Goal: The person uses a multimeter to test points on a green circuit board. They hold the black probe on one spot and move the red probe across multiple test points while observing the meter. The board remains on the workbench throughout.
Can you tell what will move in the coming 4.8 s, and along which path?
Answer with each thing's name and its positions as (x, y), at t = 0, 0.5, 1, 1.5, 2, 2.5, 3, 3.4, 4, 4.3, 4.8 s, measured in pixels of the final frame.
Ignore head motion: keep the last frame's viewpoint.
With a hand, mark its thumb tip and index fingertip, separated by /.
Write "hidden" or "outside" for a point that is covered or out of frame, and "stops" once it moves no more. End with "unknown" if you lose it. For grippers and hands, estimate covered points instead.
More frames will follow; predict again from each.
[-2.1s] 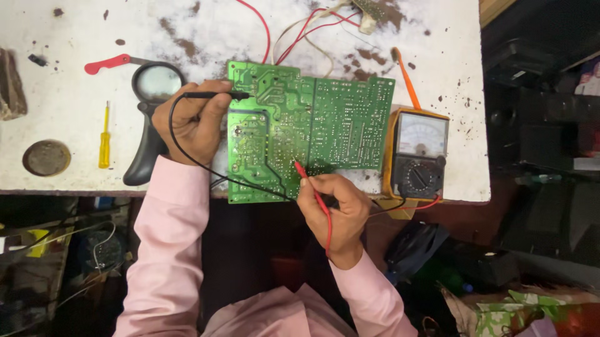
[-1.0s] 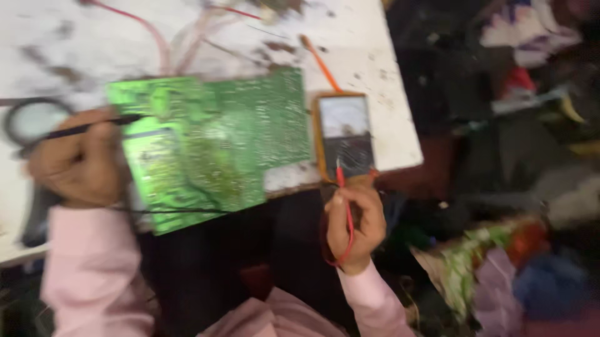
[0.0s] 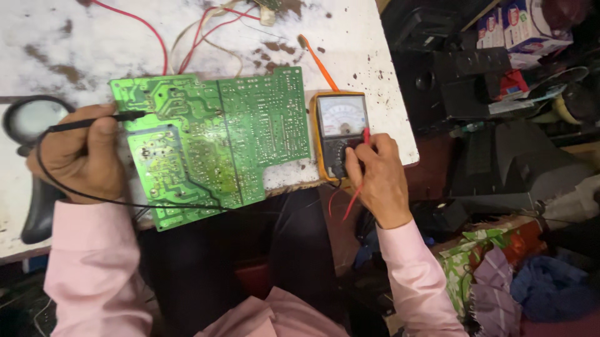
red multimeter probe: (367, 143) (343, 148) (237, 112) (220, 115) (220, 106) (215, 106) (212, 105) (213, 106) (207, 114) (204, 113) (203, 109)
black multimeter probe: (99, 120) (101, 111) (116, 101) (111, 104) (112, 101) (114, 102) (113, 103) (113, 103) (100, 114) (97, 115) (101, 104)
left hand: (108, 115)/(106, 112) (112, 107)/(110, 108) (138, 100)/(125, 99) (135, 103)/(119, 100) (133, 99)/(118, 97) (135, 99)/(121, 97) (132, 100)/(121, 99) (136, 98)/(123, 98) (117, 112)/(113, 113) (108, 112)/(108, 109) (123, 99)/(112, 100)
right hand: (348, 152)/(359, 159) (342, 152)/(357, 142) (240, 120)/(245, 110) (224, 120)/(231, 120) (220, 110)/(226, 110) (216, 111)/(222, 111) (212, 109)/(219, 111) (214, 111)/(220, 111) (203, 122)/(212, 118) (199, 119)/(210, 119) (202, 115)/(208, 111)

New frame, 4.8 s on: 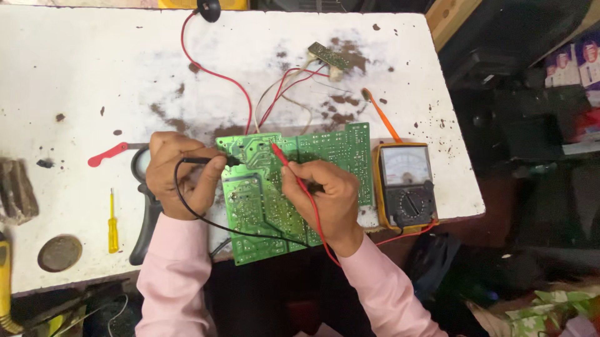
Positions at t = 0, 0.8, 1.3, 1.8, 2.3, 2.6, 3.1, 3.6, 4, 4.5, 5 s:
red multimeter probe: (287, 165) (328, 245) (383, 246) (405, 246) (409, 267) (423, 269) (412, 266) (406, 265) stops
black multimeter probe: (211, 160) (209, 161) (208, 178) (298, 280) (341, 285) (324, 280) (308, 272) (305, 274) (306, 271) (293, 276) (291, 274)
left hand: (226, 155)/(218, 156) (222, 156)/(216, 158) (216, 172)/(211, 171) (305, 275)/(301, 266) (341, 289)/(349, 275) (333, 277)/(329, 260) (312, 268)/(309, 251) (311, 266)/(306, 250) (310, 265)/(304, 250) (297, 268)/(292, 255) (295, 266)/(289, 253)
right hand: (286, 169)/(291, 166) (332, 247)/(331, 240) (376, 249)/(382, 240) (397, 250)/(404, 244) (415, 276)/(401, 266) (430, 278)/(414, 268) (418, 277)/(404, 265) (414, 277)/(399, 267) (410, 274)/(397, 265) stops

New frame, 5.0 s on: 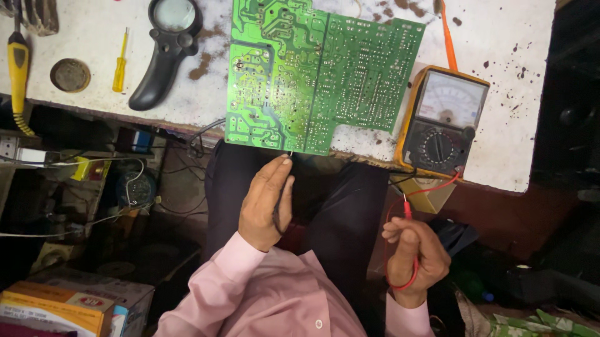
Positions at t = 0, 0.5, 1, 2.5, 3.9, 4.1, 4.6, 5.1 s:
red multimeter probe: (408, 215) (406, 213) (405, 212) (500, 198) (465, 157) (464, 156) (472, 165) (488, 142)
black multimeter selector dial: (438, 148) (438, 148) (438, 148) (438, 148) (445, 146) (446, 145) (460, 128) (460, 128)
right hand: (409, 227)/(400, 218) (406, 224)/(397, 216) (404, 221)/(396, 213) (494, 193)/(494, 179) (436, 152)/(448, 141) (438, 150)/(447, 140) (394, 164)/(477, 142) (405, 141)/(494, 114)

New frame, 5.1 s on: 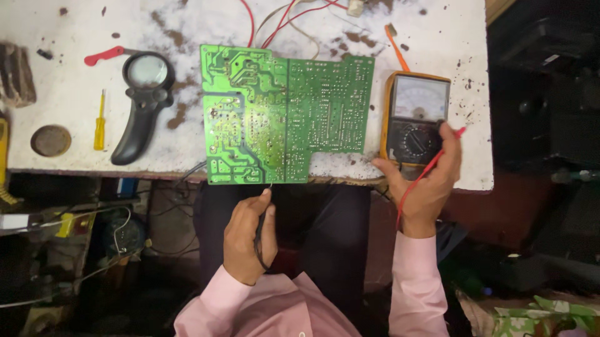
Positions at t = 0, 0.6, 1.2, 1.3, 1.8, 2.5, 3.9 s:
red multimeter probe: (444, 150) (331, 177) (323, 172) (317, 175) (313, 174) (314, 175) (315, 169)
right hand: (373, 157)/(445, 125) (324, 181)/(326, 168) (315, 167)/(313, 164) (309, 169)/(308, 167) (304, 168)/(305, 165) (303, 170)/(304, 167) (307, 165)/(307, 161)

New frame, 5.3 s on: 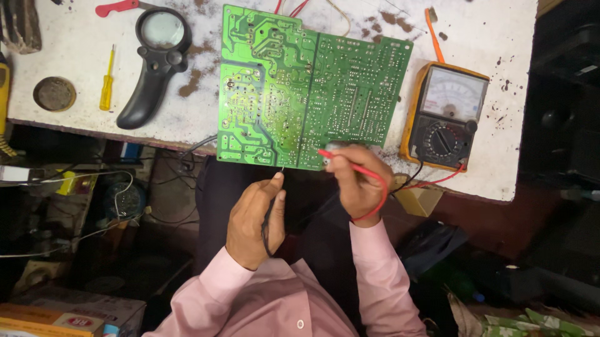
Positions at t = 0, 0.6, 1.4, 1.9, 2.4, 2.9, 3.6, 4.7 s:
red multimeter probe: (344, 162) (357, 151) (345, 159) (342, 160) (341, 158) (342, 159) (345, 159) (326, 166)
right hand: (339, 156)/(337, 151) (351, 154)/(353, 141) (337, 154)/(338, 149) (333, 150)/(333, 148) (331, 149)/(332, 146) (331, 150)/(331, 146) (336, 151)/(334, 147) (314, 162)/(317, 153)

